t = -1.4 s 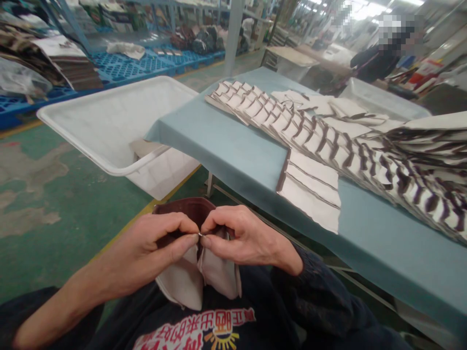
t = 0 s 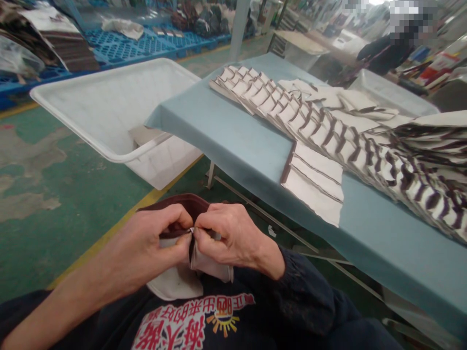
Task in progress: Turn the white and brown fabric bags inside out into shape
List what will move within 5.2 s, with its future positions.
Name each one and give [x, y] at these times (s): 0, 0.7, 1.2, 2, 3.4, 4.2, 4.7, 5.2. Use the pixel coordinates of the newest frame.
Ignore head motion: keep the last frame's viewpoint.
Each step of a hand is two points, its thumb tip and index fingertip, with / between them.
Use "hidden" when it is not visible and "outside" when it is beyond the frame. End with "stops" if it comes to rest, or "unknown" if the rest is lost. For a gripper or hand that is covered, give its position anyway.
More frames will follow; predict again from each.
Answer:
white and brown fabric bag: [190, 248] [189, 248] [192, 247] [184, 245] [188, 250] [173, 242] [210, 244] [216, 245]
left hand: [185, 233]/[181, 244] [171, 237]/[186, 248] [179, 237]/[191, 237] [188, 249]/[181, 267] [170, 246]/[158, 277] [130, 221]/[142, 228] [181, 226]/[191, 236] [186, 228]/[190, 243]
right hand: [197, 234]/[203, 245] [195, 236]/[199, 244] [202, 240]/[203, 250] [193, 248]/[200, 258] [232, 238]/[229, 255] [208, 224]/[218, 224] [192, 265]/[208, 256] [214, 244]/[230, 234]

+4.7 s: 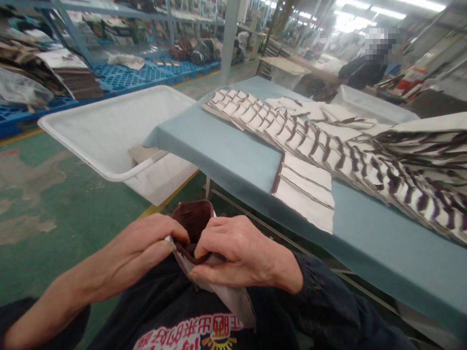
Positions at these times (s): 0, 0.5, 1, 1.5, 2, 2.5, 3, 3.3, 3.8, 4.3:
white and brown fabric bag: [201, 258] [208, 258] [206, 269] [201, 271] [198, 270] [199, 269] [197, 267] stops
left hand: [173, 241]/[183, 251] [179, 242]/[183, 259] [197, 256]/[186, 270] [188, 252]/[182, 275] [189, 251]/[182, 270] [185, 254]/[180, 272] [184, 247]/[171, 266] [189, 246]/[177, 268] [191, 240]/[178, 271] [186, 235]/[182, 261]
right hand: [182, 280]/[199, 269] [205, 257]/[222, 247] [192, 274]/[209, 259] [182, 275]/[202, 263] [190, 255]/[197, 257] [188, 252]/[193, 251] [189, 255]/[190, 249] [171, 264]/[194, 253] [192, 263]/[202, 250] [190, 264]/[203, 252]

